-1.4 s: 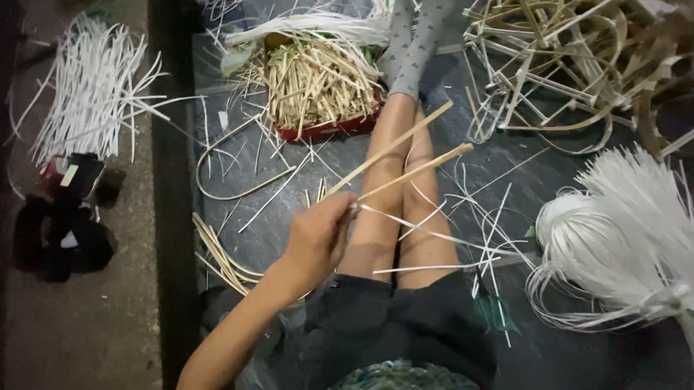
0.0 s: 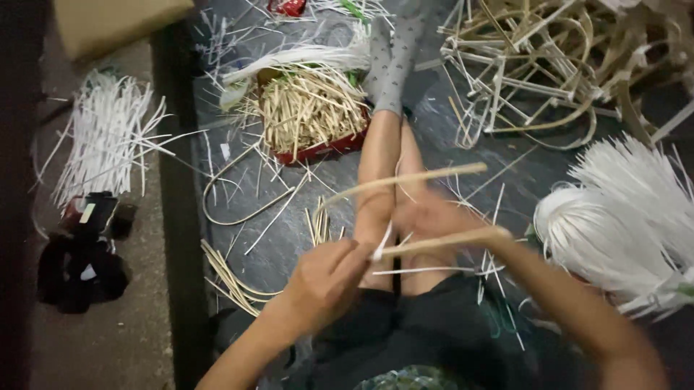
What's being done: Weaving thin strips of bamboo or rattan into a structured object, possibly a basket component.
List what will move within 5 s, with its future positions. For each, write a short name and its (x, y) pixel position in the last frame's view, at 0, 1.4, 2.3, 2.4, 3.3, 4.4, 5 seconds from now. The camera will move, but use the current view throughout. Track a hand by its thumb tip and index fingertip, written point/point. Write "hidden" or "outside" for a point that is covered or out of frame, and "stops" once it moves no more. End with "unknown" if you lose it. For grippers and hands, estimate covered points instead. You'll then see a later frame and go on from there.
curved bamboo frame with crossbar: (374, 222) (372, 215) (361, 201) (361, 198) (353, 211) (347, 206) (343, 216)
white binding strip: (385, 238) (393, 243) (414, 233) (390, 229) (367, 245) (358, 260) (364, 205)
left hand: (360, 273)/(370, 248) (365, 252)/(374, 233) (344, 224)/(351, 206) (348, 224)/(359, 208) (341, 240)/(349, 215) (339, 240)/(343, 217) (348, 247)/(350, 228)
right hand: (407, 221)/(407, 228) (414, 260)/(407, 255) (576, 262)/(574, 252) (558, 255)/(560, 240) (385, 259)/(381, 262) (381, 279)/(380, 283) (374, 189)/(378, 193)

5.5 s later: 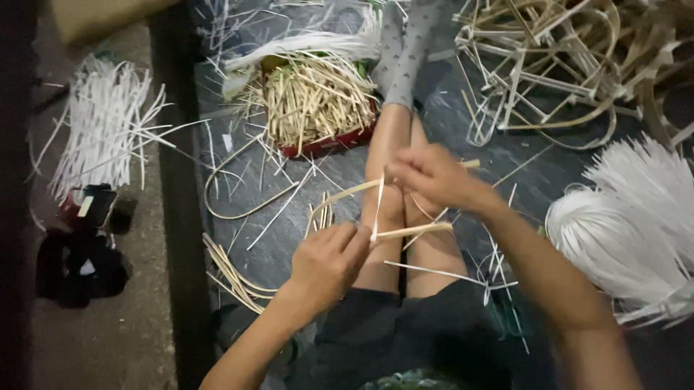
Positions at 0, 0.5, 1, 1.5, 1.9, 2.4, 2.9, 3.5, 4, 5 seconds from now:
white binding strip: (380, 204) (381, 210) (376, 226) (379, 231) (393, 202) (378, 247) (379, 262) (398, 215) (384, 262) (381, 267)
left hand: (360, 247)/(363, 229) (362, 246)/(366, 229) (359, 241)/(364, 220) (358, 241)/(367, 222) (374, 246)/(377, 232) (358, 237)/(369, 217) (357, 243)/(367, 221) (377, 251)/(369, 243) (360, 243)/(367, 223) (362, 245)/(369, 226)
right hand: (391, 185)/(386, 190) (394, 194)/(394, 202) (395, 210)/(395, 219) (402, 232)/(397, 239) (410, 185)/(407, 192) (388, 245)/(381, 234) (393, 264)/(387, 270) (421, 196)/(419, 196) (399, 265)/(395, 273) (399, 282)/(399, 287)

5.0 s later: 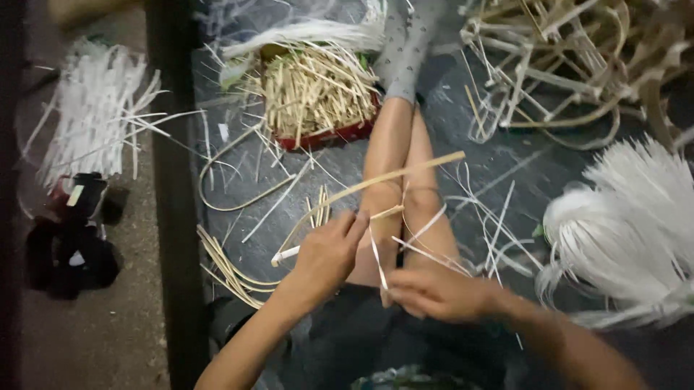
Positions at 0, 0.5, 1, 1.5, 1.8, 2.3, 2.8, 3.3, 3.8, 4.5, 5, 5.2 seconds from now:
white binding strip: (378, 262) (386, 257) (393, 236) (414, 236) (422, 252) (393, 221) (392, 223) (394, 224) (393, 222) (399, 266) (398, 281) (405, 227)
left hand: (360, 240)/(368, 220) (358, 245)/(369, 223) (362, 251)/(373, 226) (348, 208)/(353, 195) (361, 219)/(363, 210) (369, 251)/(372, 236) (370, 258)/(375, 239) (376, 262)/(379, 245) (376, 256)/(378, 245) (375, 259)/(384, 243) (381, 264)/(390, 250) (391, 274)/(395, 261)
right hand: (396, 277)/(396, 282) (405, 266)/(398, 265) (408, 241)/(396, 249) (491, 291)/(488, 305) (514, 268)/(509, 258) (402, 229)/(397, 222) (405, 220)/(398, 227) (405, 207)/(402, 219) (407, 214)/(398, 224) (412, 273)/(403, 278) (412, 309)/(405, 317) (423, 200)/(416, 214)

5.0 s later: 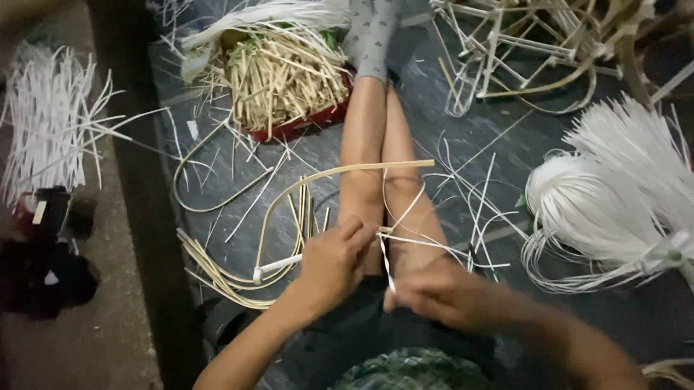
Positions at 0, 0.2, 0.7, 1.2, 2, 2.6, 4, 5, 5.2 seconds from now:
curved bamboo frame with crossbar: (323, 195) (326, 196) (319, 197) (335, 211) (376, 290) (330, 317) (328, 329) (322, 335) (321, 338)
white binding strip: (387, 265) (391, 208) (399, 286) (439, 274) (487, 258) (442, 286) (423, 278) (399, 296) (401, 297)
left hand: (368, 250)/(376, 235) (379, 259)/(381, 246) (366, 246)/(374, 233) (402, 246)/(412, 244) (401, 156)/(407, 141) (380, 249)/(389, 238) (390, 296)/(394, 280) (379, 290)/(388, 275) (374, 299)/(390, 280)
right hand: (403, 292)/(397, 300) (406, 179)/(401, 194) (426, 319)/(433, 328) (432, 257)/(417, 244) (466, 230)/(461, 220) (412, 259)/(406, 257) (401, 254)/(401, 254) (410, 308)/(404, 300) (413, 296)/(412, 301)

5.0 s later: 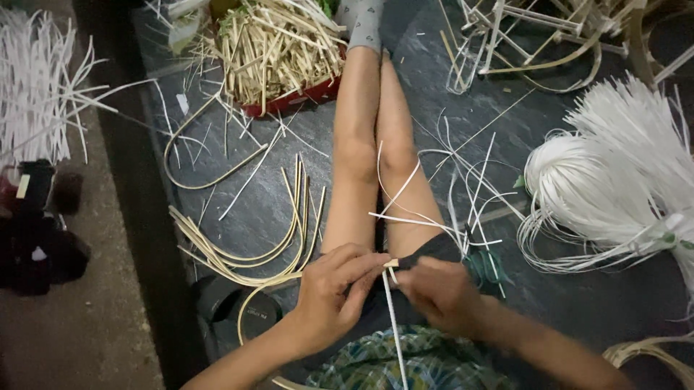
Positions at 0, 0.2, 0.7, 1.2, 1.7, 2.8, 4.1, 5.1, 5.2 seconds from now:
curved bamboo frame with crossbar: (317, 320) (316, 322) (316, 320) (312, 320) (353, 308) (345, 291) (367, 296) (325, 293) (308, 295)
white binding strip: (395, 277) (397, 279) (405, 287) (391, 259) (406, 220) (410, 227) (406, 196) (394, 220) (396, 235)
left hand: (374, 272)/(384, 257) (370, 281)/(386, 262) (369, 279)/(389, 257) (366, 273)/(381, 250) (362, 232)/(372, 218) (340, 191)/(343, 180) (385, 208)/(394, 201) (362, 214)/(371, 204) (368, 221)/(377, 209)
right hand: (405, 290)/(399, 282) (409, 278)/(408, 282) (416, 303)/(413, 321) (409, 248)/(417, 266) (391, 237)/(387, 218) (492, 221)/(469, 224) (408, 200)/(406, 195) (415, 240)/(411, 235) (416, 256)/(416, 256)

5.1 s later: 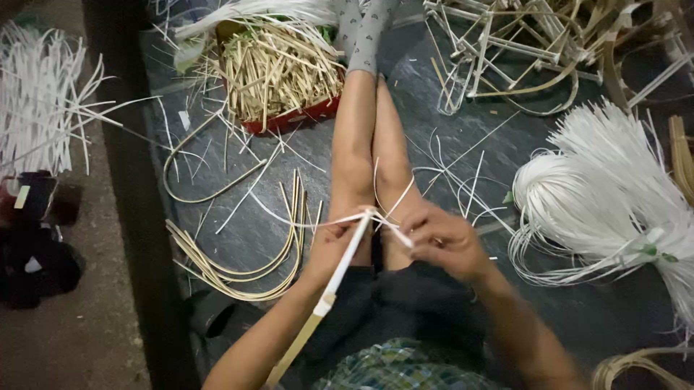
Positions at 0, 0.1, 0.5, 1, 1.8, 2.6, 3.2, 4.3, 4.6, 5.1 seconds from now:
curved bamboo frame with crossbar: (323, 303) (306, 304) (362, 329) (405, 371) (260, 149) (344, 167) (379, 164) (285, 152) (206, 157) (191, 160)
white binding strip: (393, 230) (395, 244) (405, 257) (383, 290) (314, 243) (394, 229) (409, 253) (381, 226) (381, 226) (371, 217)
green-handled scissors: (478, 268) (478, 268) (478, 268) (478, 268) (478, 268) (486, 290) (444, 295) (474, 289) (485, 302) (485, 302)
curved white strip offcut: (400, 198) (400, 198) (400, 198) (400, 198) (400, 198) (400, 198) (400, 198) (400, 198) (400, 198) (392, 229)
left hand: (361, 225)/(369, 215) (367, 231)/(376, 220) (376, 260)/(388, 249) (422, 321)/(437, 317) (306, 176)/(306, 183) (352, 202)/(353, 191) (397, 251)/(406, 238) (331, 211)/(334, 201) (248, 177)/(248, 160) (281, 208)/(276, 207)
right hand: (412, 249)/(409, 244) (414, 264)/(413, 265) (431, 244)/(425, 251) (334, 215)/(340, 209) (427, 272)/(423, 271) (475, 300)/(474, 284) (431, 327)/(428, 292) (467, 293)/(468, 285) (482, 307)/(490, 291) (400, 230)/(391, 191)

